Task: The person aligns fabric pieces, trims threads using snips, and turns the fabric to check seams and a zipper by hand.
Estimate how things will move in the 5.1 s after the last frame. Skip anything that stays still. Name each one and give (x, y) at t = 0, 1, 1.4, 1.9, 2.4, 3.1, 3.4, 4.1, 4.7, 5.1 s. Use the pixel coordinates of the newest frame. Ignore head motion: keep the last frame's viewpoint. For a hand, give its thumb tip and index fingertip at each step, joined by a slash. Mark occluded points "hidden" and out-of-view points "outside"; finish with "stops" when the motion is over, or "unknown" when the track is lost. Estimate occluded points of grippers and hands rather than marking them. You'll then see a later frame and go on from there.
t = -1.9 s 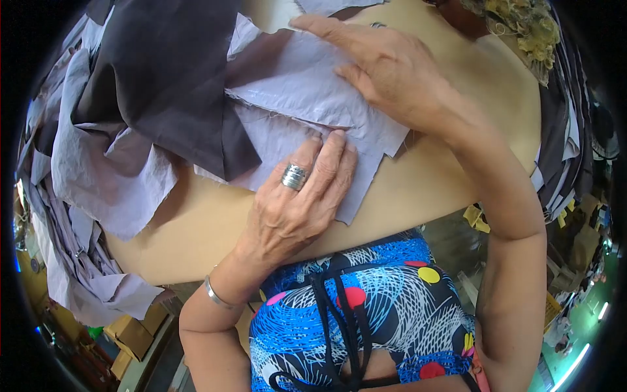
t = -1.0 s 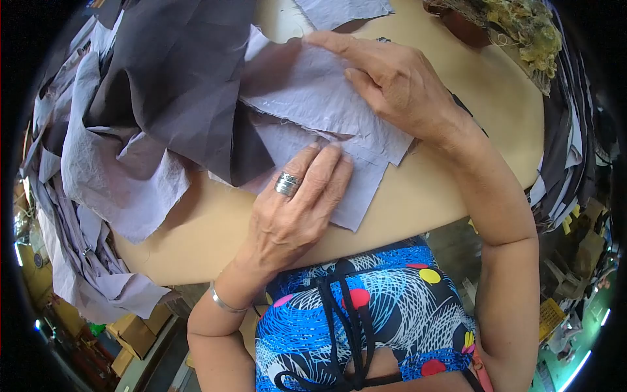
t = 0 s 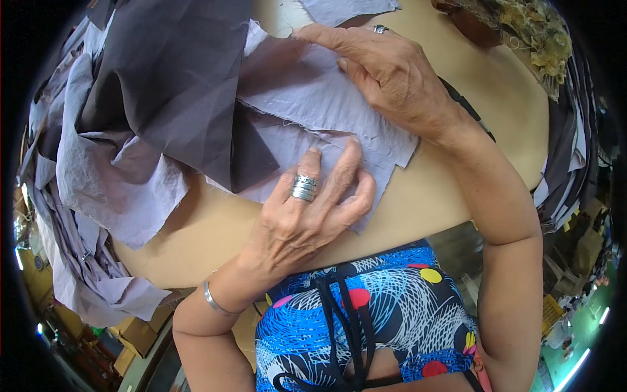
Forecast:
left hand: (337, 194)/(347, 174) (314, 183)/(327, 164) (308, 177)/(324, 146) (322, 175)/(341, 156) (313, 158)/(325, 139) (316, 146)/(324, 141) (313, 159)/(329, 145) (318, 180)/(330, 169) stops
right hand: (339, 58)/(297, 32) (335, 51)/(305, 14) (343, 52)/(302, 14) (341, 54)/(305, 8) (337, 68)/(301, 15) (344, 64)/(304, 13) (340, 66)/(305, 11) (340, 63)/(297, 17) (348, 60)/(301, 23) (343, 68)/(301, 37)

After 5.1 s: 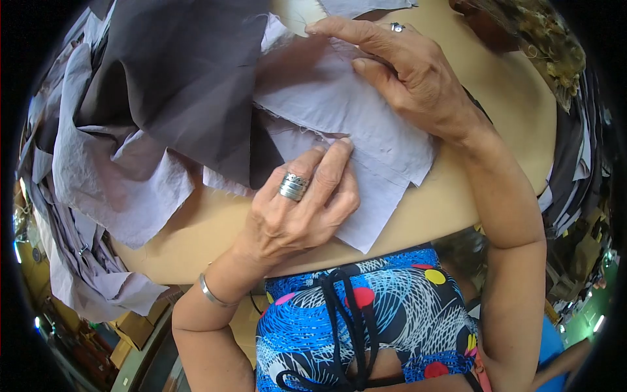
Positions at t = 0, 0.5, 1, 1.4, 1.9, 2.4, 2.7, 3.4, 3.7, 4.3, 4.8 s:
dark gray garment with lavender lining: (257, 106) (258, 106) (260, 106) (267, 106) (271, 110) (274, 105) (277, 102) (220, 95) (217, 93) (223, 97) (224, 96)
left hand: (328, 175)/(338, 171) (326, 175)/(331, 169) (332, 175)/(337, 164) (344, 183)/(354, 175) (333, 183)/(338, 173) (336, 181)/(340, 173) (339, 180)/(346, 171) (197, 135)/(205, 82) (224, 104)/(219, 69) (235, 120)/(205, 76) (234, 125)/(218, 71)
right hand: (358, 63)/(316, 28) (363, 61)/(319, 17) (354, 57)/(311, 10) (362, 64)/(316, 27) (366, 63)/(318, 9) (372, 58)/(324, 11) (371, 64)/(326, 18) (380, 72)/(336, 26) (375, 75)/(331, 27) (339, 63)/outside (280, 38)/outside

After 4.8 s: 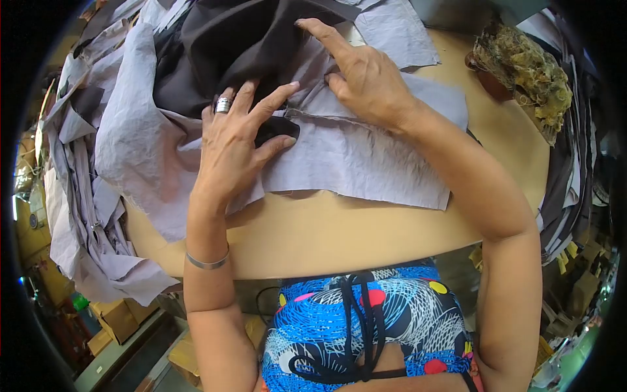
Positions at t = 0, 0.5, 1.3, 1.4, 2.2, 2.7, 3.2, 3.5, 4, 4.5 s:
dark gray garment with lavender lining: (286, 113) (297, 121) (280, 118) (283, 118) (288, 116) stops
left hand: (288, 138)/(285, 90) (289, 127)/(290, 117) (331, 187)/(339, 169) (340, 192)/(351, 174) (353, 178)/(369, 163) (348, 177)/(372, 165) (354, 184)/(370, 167) (357, 186)/(372, 166) (349, 184)/(366, 165) (350, 189)/(363, 172)
right hand: (335, 76)/(304, 22) (330, 75)/(302, 20) (379, 114)/(356, 55) (375, 112)/(358, 61) (394, 117)/(365, 74) (387, 113)/(364, 73) (393, 124)/(362, 83) (398, 122)/(364, 86) (391, 116)/(361, 85) (388, 113)/(360, 69)

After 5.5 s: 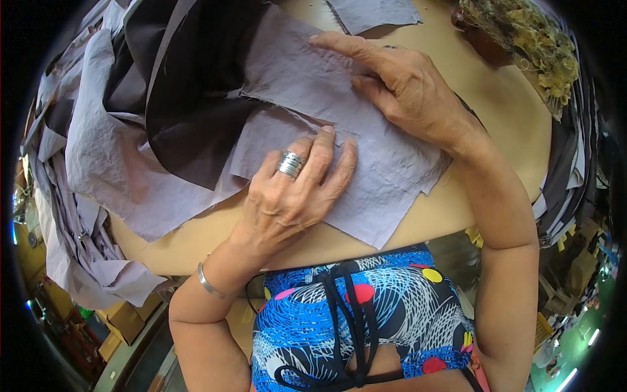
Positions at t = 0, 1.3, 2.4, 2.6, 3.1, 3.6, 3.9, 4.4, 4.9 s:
left hand: (323, 168)/(340, 143) (321, 170)/(340, 137) (307, 159)/(320, 125) (298, 154)/(316, 124) (306, 161)/(321, 128) (303, 164)/(323, 130) (301, 162)/(325, 130) (280, 159)/(292, 135) (288, 146)/(306, 116)
right hand: (360, 79)/(318, 41) (347, 77)/(310, 34) (335, 70)/(291, 31) (342, 69)/(296, 35) (351, 94)/(302, 32) (403, 171)/(340, 119) (394, 139)/(370, 57) (325, 50)/outside (326, 48)/outside

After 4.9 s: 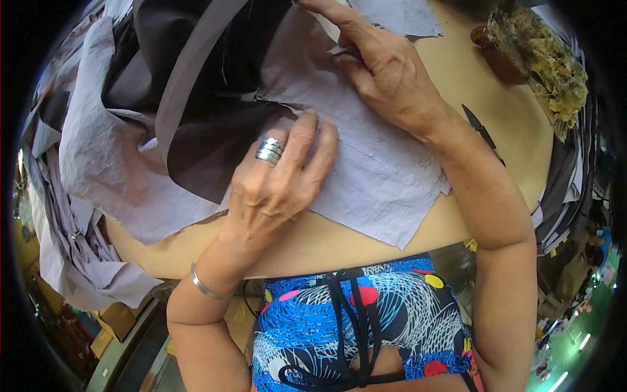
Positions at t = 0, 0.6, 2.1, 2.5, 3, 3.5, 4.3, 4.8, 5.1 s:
dark gray garment with lavender lining: (259, 96) (259, 97) (256, 97) (260, 88) (257, 93) (257, 76) (259, 85) (257, 95) (256, 96)
left hand: (305, 154)/(325, 123) (309, 165)/(325, 131) (269, 146)/(282, 126) (252, 113)/(255, 101) (272, 137)/(288, 121) (290, 113)/(290, 103) (269, 134)/(285, 112) (274, 135)/(293, 116) (274, 138)/(290, 116)
right hand: (349, 53)/outside (348, 55)/outside (333, 147)/(318, 134) (326, 149)/(315, 130) (335, 126)/(322, 113) (320, 51)/outside (320, 52)/outside (322, 52)/outside (327, 49)/outside

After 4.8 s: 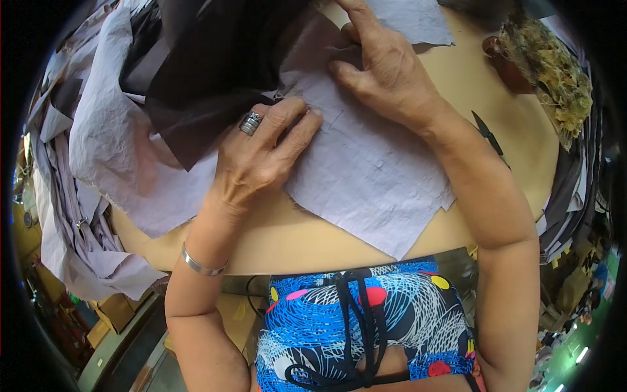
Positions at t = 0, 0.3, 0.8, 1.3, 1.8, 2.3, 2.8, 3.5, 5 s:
dark gray garment with lavender lining: (279, 92) (279, 93) (279, 89) (281, 88) (284, 96) (275, 93) (268, 95) stops
black thread snips: (490, 139) (490, 139) (490, 139) (490, 139) (473, 137) (457, 135) (291, 103) (267, 103) (446, 108)
left hand: (293, 133)/(314, 114) (293, 135)/(311, 115) (290, 134)/(316, 115) (288, 136)/(313, 112) (285, 126)/(274, 95) (290, 125)/(266, 75) (294, 125)/(256, 56) (289, 123)/(248, 54) (298, 130)/(247, 55)
right hand: (344, 54)/outside (349, 52)/outside (345, 54)/outside (343, 55)/outside (412, 129)/(396, 99) (450, 139)/(448, 114) (342, 114)/(309, 78) (313, 107)/(286, 84) (442, 111)/(435, 65)

